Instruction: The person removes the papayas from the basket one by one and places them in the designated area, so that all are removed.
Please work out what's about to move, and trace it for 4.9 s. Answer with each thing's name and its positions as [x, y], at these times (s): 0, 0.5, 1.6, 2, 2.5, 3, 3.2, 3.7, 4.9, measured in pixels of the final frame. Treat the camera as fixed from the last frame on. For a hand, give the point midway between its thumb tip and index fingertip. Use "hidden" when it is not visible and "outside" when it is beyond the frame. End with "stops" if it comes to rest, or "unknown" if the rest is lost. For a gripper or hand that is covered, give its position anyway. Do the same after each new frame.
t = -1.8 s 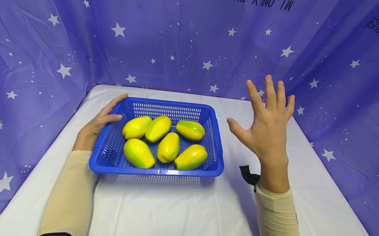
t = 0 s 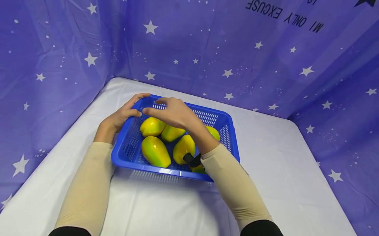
yellow-green papaya: [152, 127] [150, 127] [152, 124] [163, 114] [204, 99] [233, 100] [240, 101] [247, 109] [253, 120]
right hand: [150, 105] [146, 120] [146, 123] [158, 112] [203, 97] [234, 98] [241, 100] [249, 109] [254, 122]

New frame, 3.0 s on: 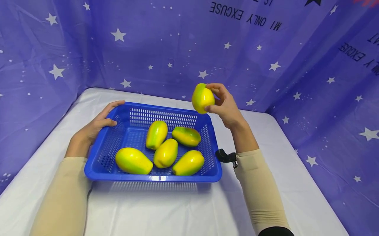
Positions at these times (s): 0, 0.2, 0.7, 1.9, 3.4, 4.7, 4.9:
yellow-green papaya: [203, 99] [210, 100] [219, 107] [228, 118] [225, 129] stops
right hand: [205, 98] [212, 99] [222, 107] [230, 119] [223, 127] [239, 115] [243, 112]

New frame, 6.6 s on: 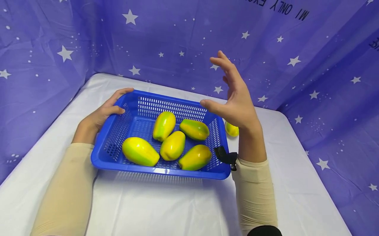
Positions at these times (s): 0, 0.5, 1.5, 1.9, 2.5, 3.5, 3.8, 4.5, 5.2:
yellow-green papaya: [164, 126] [164, 126] [164, 126] [164, 126] [162, 127] [161, 128] [160, 126] [160, 113] [184, 101]
right hand: [206, 82] [186, 84] [165, 109] [159, 118] [155, 125] [155, 128] [155, 126] [158, 113] [187, 103]

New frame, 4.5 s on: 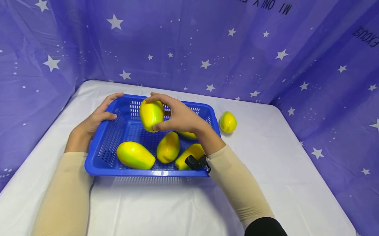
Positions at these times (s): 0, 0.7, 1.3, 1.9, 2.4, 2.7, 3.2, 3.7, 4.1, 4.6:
yellow-green papaya: [152, 115] [175, 101] [208, 96] [231, 101] [246, 104] [255, 107] [256, 114] [254, 123] [252, 124] [250, 126]
right hand: [148, 115] [175, 103] [210, 97] [234, 103] [249, 107] [258, 108] [258, 116] [255, 123] stops

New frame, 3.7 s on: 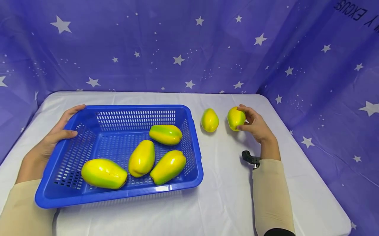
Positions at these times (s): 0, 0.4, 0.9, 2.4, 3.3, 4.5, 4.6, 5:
right hand: [237, 119] [236, 121] [235, 120] [254, 97] [206, 87] [84, 167] [84, 170] [87, 178]

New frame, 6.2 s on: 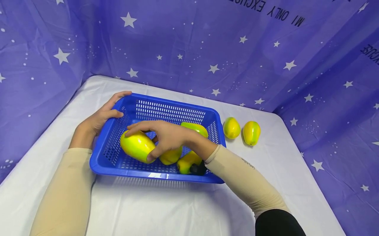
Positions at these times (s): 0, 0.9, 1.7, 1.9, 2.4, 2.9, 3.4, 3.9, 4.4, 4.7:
yellow-green papaya: [138, 146] [189, 103] [253, 106] [264, 110] [290, 119] [286, 128] [275, 136] stops
right hand: [135, 148] [194, 101] [261, 106] [271, 109] [297, 119] [291, 127] [278, 133] [276, 134] [276, 133] [281, 131]

